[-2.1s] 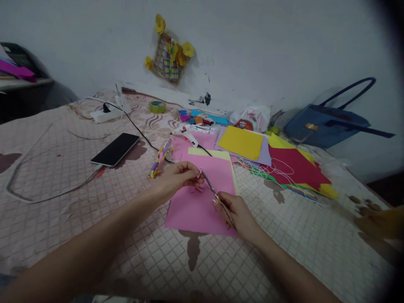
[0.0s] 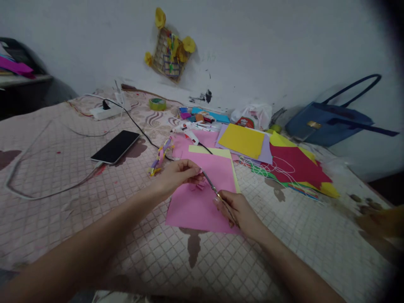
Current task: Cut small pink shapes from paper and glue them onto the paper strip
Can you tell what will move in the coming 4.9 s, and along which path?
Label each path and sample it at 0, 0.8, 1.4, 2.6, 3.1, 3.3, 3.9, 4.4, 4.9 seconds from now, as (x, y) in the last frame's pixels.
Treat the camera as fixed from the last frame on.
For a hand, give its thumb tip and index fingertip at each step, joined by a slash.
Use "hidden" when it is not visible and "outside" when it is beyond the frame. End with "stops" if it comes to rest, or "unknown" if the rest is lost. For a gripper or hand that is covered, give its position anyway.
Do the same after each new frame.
gold-handled scissors: (218, 194) (225, 181) (225, 180) (228, 179) (219, 191) stops
small pink paper piece: (201, 172) (209, 184) (213, 192) (214, 193) (207, 177) (205, 174) stops
left hand: (203, 171)/(200, 172) (209, 184)/(208, 186) (213, 188)/(216, 187) (216, 193)/(212, 195) (207, 176)/(205, 180) (205, 175)/(203, 178) stops
right hand: (211, 201)/(223, 212) (213, 194)/(216, 195) (218, 193)/(223, 200) (216, 192)/(220, 195) (217, 193)/(217, 207) (216, 195)/(218, 208) stops

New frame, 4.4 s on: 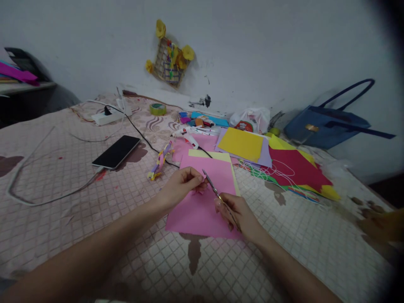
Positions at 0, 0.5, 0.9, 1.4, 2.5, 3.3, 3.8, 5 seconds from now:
gold-handled scissors: (219, 197) (219, 197) (219, 197) (220, 196) (224, 188) (224, 188) (223, 188) (226, 185)
small pink paper piece: (205, 178) (205, 177) (204, 177) (204, 178) (187, 178) hidden hidden hidden
small pink paper piece: hidden hidden hidden hidden hidden hidden (196, 185) (215, 195)
left hand: (206, 178)/(203, 181) (205, 177)/(203, 180) (203, 177)/(202, 180) (203, 175)/(201, 178) (185, 173)/(190, 175) (188, 190)/(194, 192) (191, 186)/(196, 189) (216, 196)/(211, 198)
right hand: (213, 201)/(219, 214) (214, 200)/(219, 213) (214, 200)/(219, 213) (215, 199)/(220, 213) (220, 191)/(222, 202) (219, 193)/(221, 203) (219, 192)/(221, 203) (217, 198)/(219, 201)

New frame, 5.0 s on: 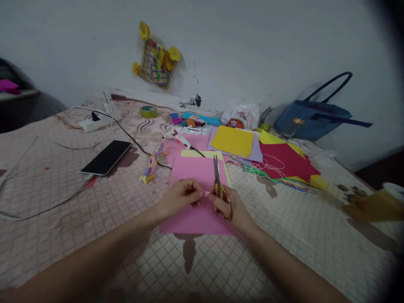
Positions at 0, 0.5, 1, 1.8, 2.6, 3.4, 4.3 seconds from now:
gold-handled scissors: (217, 183) (218, 183) (217, 180) (214, 184) (216, 182) (219, 182) (211, 194)
small pink paper piece: (206, 194) (206, 194) (204, 194) (204, 194) (205, 195) (204, 194) (193, 178)
left hand: (207, 195)/(202, 197) (205, 196)/(205, 195) (206, 193)/(202, 191) (206, 194)/(203, 194) (208, 194)/(203, 199) (208, 198)/(204, 200) (193, 178)/(191, 182)
right hand: (209, 197)/(211, 199) (208, 197)/(211, 199) (209, 191)/(213, 200) (205, 199)/(210, 202) (208, 195)/(211, 202) (208, 193)/(213, 199) (207, 200)/(212, 212)

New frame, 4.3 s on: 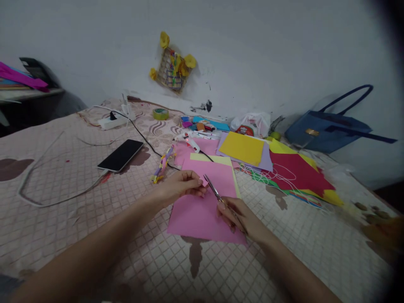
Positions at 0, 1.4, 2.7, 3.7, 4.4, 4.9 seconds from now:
gold-handled scissors: (220, 199) (220, 201) (225, 187) (226, 187) (227, 187) (218, 200)
small pink paper piece: (204, 181) (204, 184) (213, 196) (215, 200) (214, 202) (207, 184)
left hand: (204, 182)/(202, 185) (206, 185)/(201, 186) (213, 196)/(210, 197) (215, 201)/(212, 202) (217, 202)/(212, 205) (208, 183)/(205, 185)
right hand: (217, 205)/(221, 217) (216, 206)/(225, 220) (214, 201)/(217, 203) (219, 199)/(223, 207) (217, 198)/(220, 204) (214, 202)/(215, 215)

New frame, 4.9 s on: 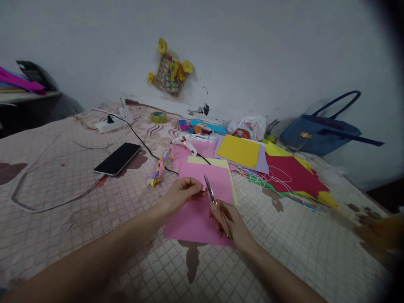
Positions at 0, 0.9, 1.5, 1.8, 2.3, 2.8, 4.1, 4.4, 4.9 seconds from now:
gold-handled scissors: (215, 203) (213, 204) (214, 204) (214, 204) (222, 194) (224, 190) (216, 203) stops
small pink paper piece: (204, 188) (203, 185) (203, 185) (202, 184) (205, 189) (213, 203) (203, 185) stops
left hand: (204, 186)/(202, 188) (204, 186)/(202, 188) (203, 185)/(201, 187) (203, 183)/(200, 187) (206, 189)/(204, 193) (212, 200)/(213, 201) (203, 184)/(201, 187) stops
right hand: (211, 205)/(212, 218) (207, 209)/(212, 219) (208, 207)/(214, 221) (208, 209)/(215, 222) (218, 197)/(217, 208) (217, 201)/(222, 208) (211, 206)/(213, 218) (209, 209)/(213, 221) (208, 211)/(214, 221)

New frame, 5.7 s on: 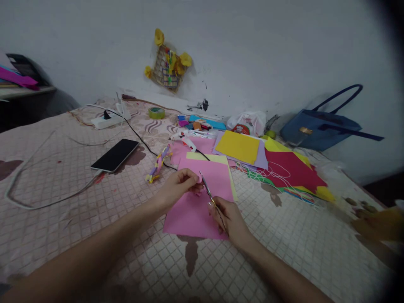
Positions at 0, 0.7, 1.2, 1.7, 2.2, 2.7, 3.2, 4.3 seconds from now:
gold-handled scissors: (212, 199) (219, 190) (216, 192) (221, 187) (214, 197) stops
small pink paper piece: (199, 179) (203, 189) (206, 205) (209, 196) (200, 177) stops
left hand: (200, 178)/(198, 181) (205, 190)/(201, 192) (208, 205)/(206, 206) (210, 199)/(206, 201) (199, 178)/(196, 179) stops
right hand: (206, 206)/(214, 216) (215, 194)/(215, 205) (208, 206)/(212, 208) (211, 199)/(215, 203) (211, 200)/(212, 214) (209, 203)/(214, 215) (209, 203)/(214, 216) (208, 205)/(217, 217)

